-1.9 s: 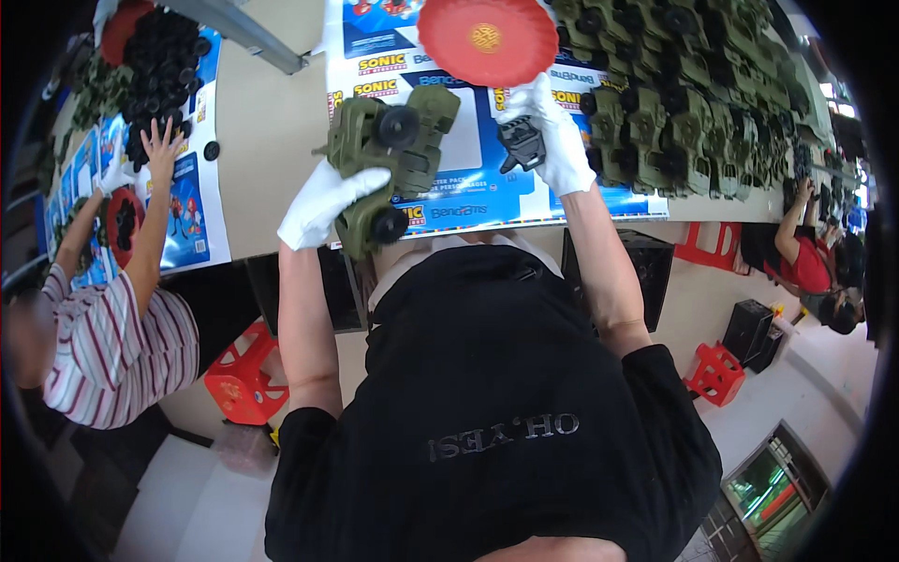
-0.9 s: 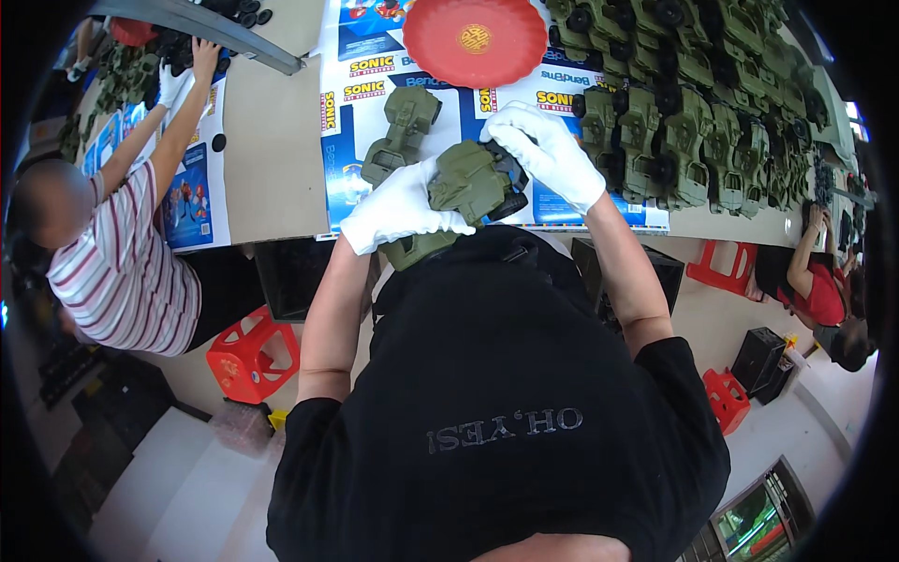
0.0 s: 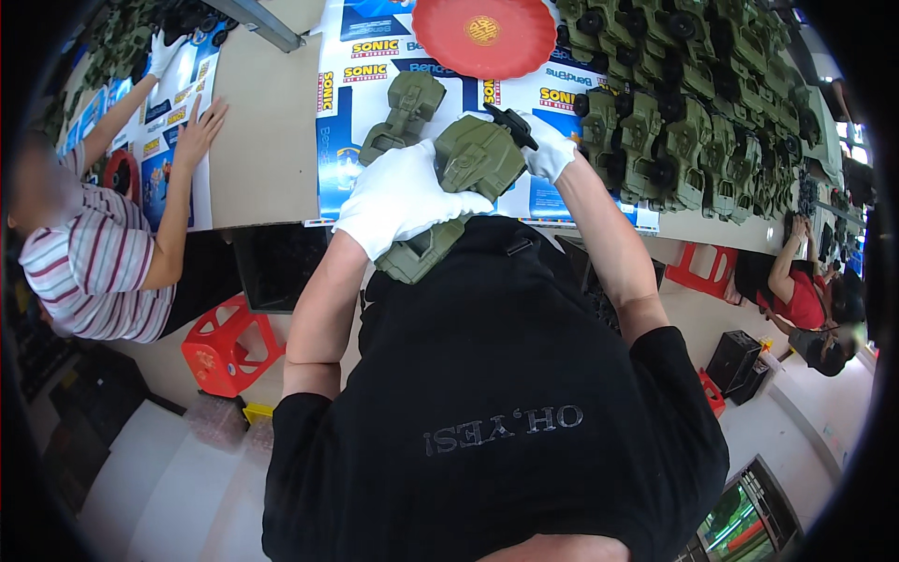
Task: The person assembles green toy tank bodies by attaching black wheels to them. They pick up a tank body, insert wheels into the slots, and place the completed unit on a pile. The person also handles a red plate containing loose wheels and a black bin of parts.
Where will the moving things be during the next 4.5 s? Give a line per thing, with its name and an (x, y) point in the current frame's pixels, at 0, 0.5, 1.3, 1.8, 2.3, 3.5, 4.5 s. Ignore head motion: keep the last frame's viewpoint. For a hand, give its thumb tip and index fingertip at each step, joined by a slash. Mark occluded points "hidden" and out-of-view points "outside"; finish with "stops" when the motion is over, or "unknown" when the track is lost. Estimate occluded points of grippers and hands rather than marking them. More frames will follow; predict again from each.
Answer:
green toy vehicle: (452, 190) (449, 193) (481, 189) (471, 223) (472, 170) (402, 227) (413, 254)
black plastic grille part: (513, 126) (497, 135) (542, 177) hidden hidden hidden hidden
left hand: (484, 208)/(434, 171) (478, 214)/(431, 170) (458, 191)/(465, 158) (465, 228)/(473, 183) (498, 186)/(495, 154) (406, 248)/(422, 210) (430, 291)/(432, 261)
right hand: (494, 111)/(478, 114) (470, 112)/(479, 122) (503, 101)/(484, 126) (505, 150)/(485, 164) (594, 70)/(537, 91) (439, 114)/(403, 180) (485, 168)/(441, 189)

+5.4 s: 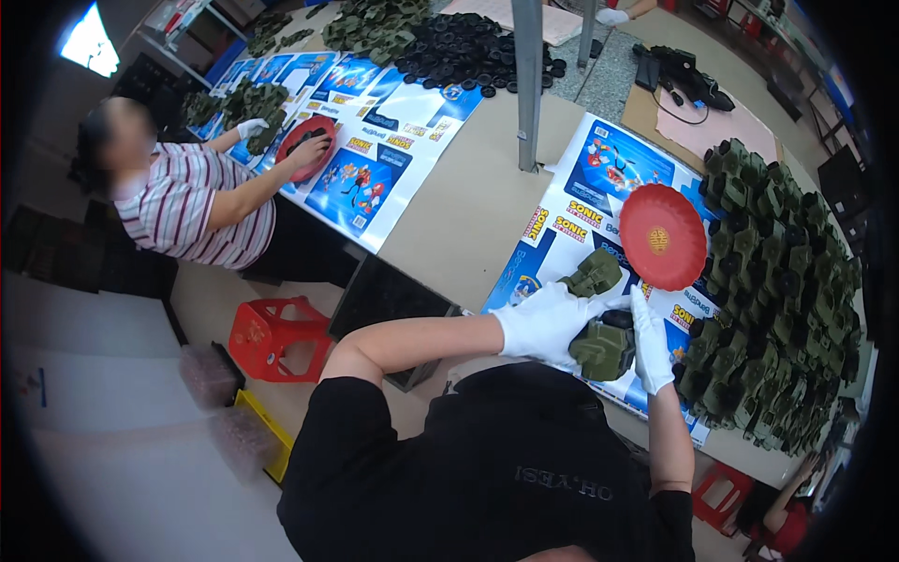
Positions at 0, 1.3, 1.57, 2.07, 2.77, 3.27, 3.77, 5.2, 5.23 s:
green toy vehicle: (593, 348) (766, 488) (780, 456) (811, 398) hidden hidden hidden hidden hidden
green toy vehicle: (590, 278) (590, 278) (590, 278) (590, 278) (590, 278) (583, 282) (590, 277) (566, 283) (579, 284)
red scalloped plate: (662, 237) (662, 237) (662, 237) (662, 237) (662, 237) (662, 237) (662, 237) (611, 442) (614, 455)
left hand: (572, 355)/(601, 309) (655, 374)/(661, 360) (649, 369)/(650, 357) (644, 368)/(642, 356) (572, 275)/(555, 256) (584, 304)/(569, 253) (586, 299)/(572, 263) (554, 270)/(556, 244) (558, 293)/(564, 269)
right hand: (633, 291)/(609, 306) (753, 480)/(749, 508) (770, 455)/(771, 473) (810, 396)/(817, 411) (657, 416)/(650, 424) (563, 323)/(564, 316) (635, 305)/(635, 302) (592, 478)/(591, 472) (588, 488)/(588, 482)

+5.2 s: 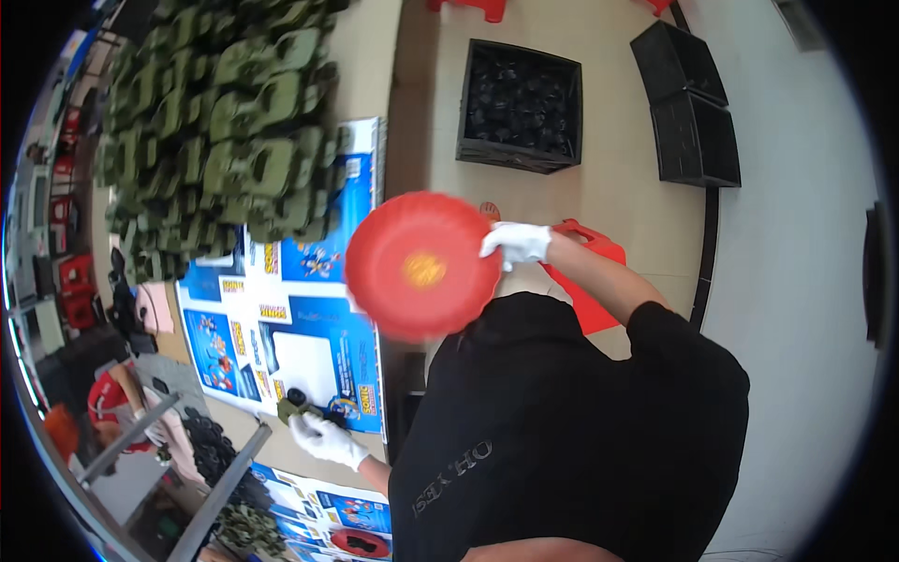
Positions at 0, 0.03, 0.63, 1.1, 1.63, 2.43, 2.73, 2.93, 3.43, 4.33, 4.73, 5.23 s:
red scalloped plate: (423, 266) (441, 242) (615, 178) (512, 178) (556, 91) (542, 77) (542, 79) (545, 84) (547, 93) (536, 107) stops
left hand: (306, 415)/(290, 419) (320, 402)/(302, 404) (417, 259)/(404, 247) (476, 165)/(455, 166) (483, 185)/(475, 191) (479, 112)/(455, 118) (479, 105)/(460, 117) (488, 104)/(470, 118) (512, 93)/(500, 97) (497, 138)/(472, 132) (496, 129)/(481, 133) (502, 114)/(498, 115)
right hand: (477, 255)/(471, 259) (495, 243)/(489, 246) (628, 200)/(636, 197) (538, 217)/(530, 207) (574, 108)/(577, 94) (564, 92)/(553, 75) (566, 96)/(558, 79) (565, 107)/(561, 89) (555, 126)/(562, 111) (517, 135)/(534, 141) (513, 139)/(526, 140) (511, 135)/(512, 134)

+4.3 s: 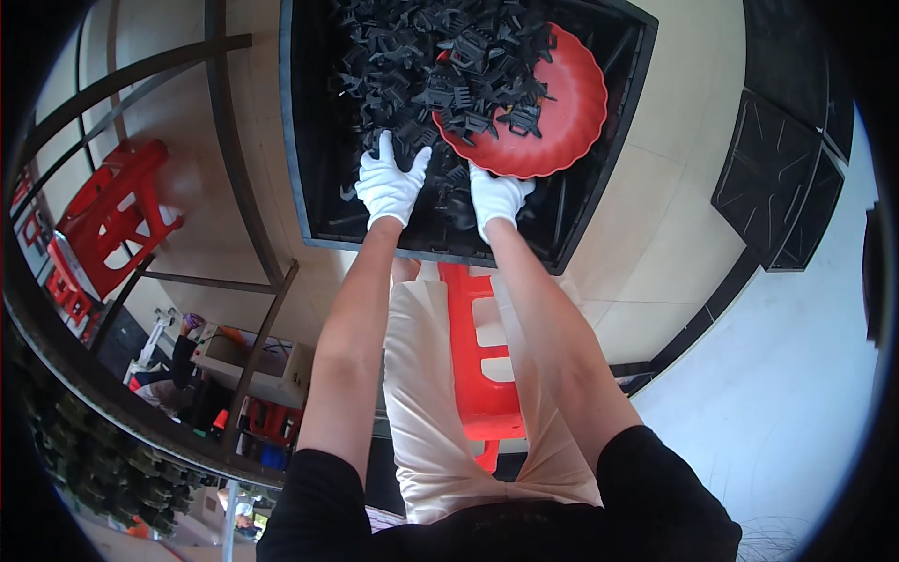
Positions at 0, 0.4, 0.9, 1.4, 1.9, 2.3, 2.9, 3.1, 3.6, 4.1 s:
red scalloped plate: (527, 103) (522, 104) (522, 104) (522, 104) (522, 104) (522, 104) (522, 104) (522, 104) (507, 101) (458, 181)
heap of black plastic parts: (492, 87) (492, 87) (492, 87) (526, 88) (512, 99) (512, 99) (516, 95) (521, 98) (510, 103) (463, 186)
left hand: (429, 158)/(383, 137) (426, 142)/(397, 143) (411, 165)/(403, 165) (526, 107)/(507, 84) (385, 47)/(338, 77) (389, 49)/(362, 66) (538, 141)/(486, 112) (499, 148)/(486, 142) (435, 135)/(442, 144) (359, 231)/(380, 208)
right hand: (472, 158)/(514, 153) (464, 162)/(498, 149) (441, 190)/(453, 171) (551, 125)/(577, 99) (392, 22)/outside (382, 35)/(403, 0) (552, 101)/(556, 76) (571, 78)/(579, 52) (545, 40)/(564, 47) (541, 94)/(558, 98)

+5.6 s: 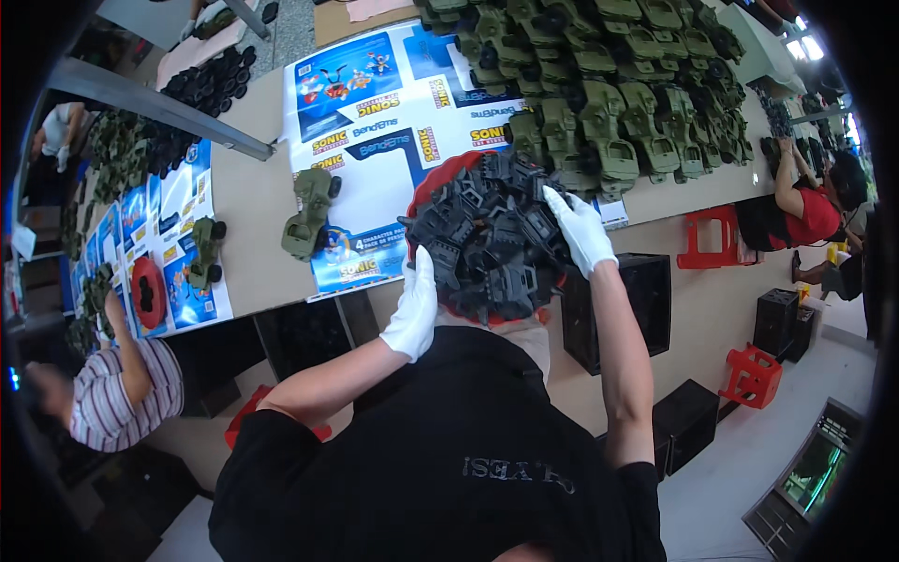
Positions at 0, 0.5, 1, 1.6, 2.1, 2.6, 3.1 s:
green toy vehicle: (309, 214) (309, 214) (313, 208) (376, 226) (354, 218) (392, 219) (379, 237)
red scalloped plate: (485, 236) (420, 141) (404, 129) stops
heap of black plastic parts: (489, 236) (418, 139) (403, 125) stops
black plastic grille part: hidden hidden (479, 92) (456, 188) (423, 235) (452, 213) (440, 181)
left hand: (422, 246)/(431, 246) (360, 151)/(371, 152) (333, 216)/(307, 206) (382, 244)/(358, 216) (417, 231)/(414, 225) (402, 244)/(381, 193) (401, 246)/(383, 203)
right hand: (547, 190)/(553, 194) (474, 102)/(485, 115) (479, 67)/(465, 78) (473, 153)/(443, 163) (420, 198)/(397, 211) (463, 172)/(432, 208) (467, 142)/(414, 174)

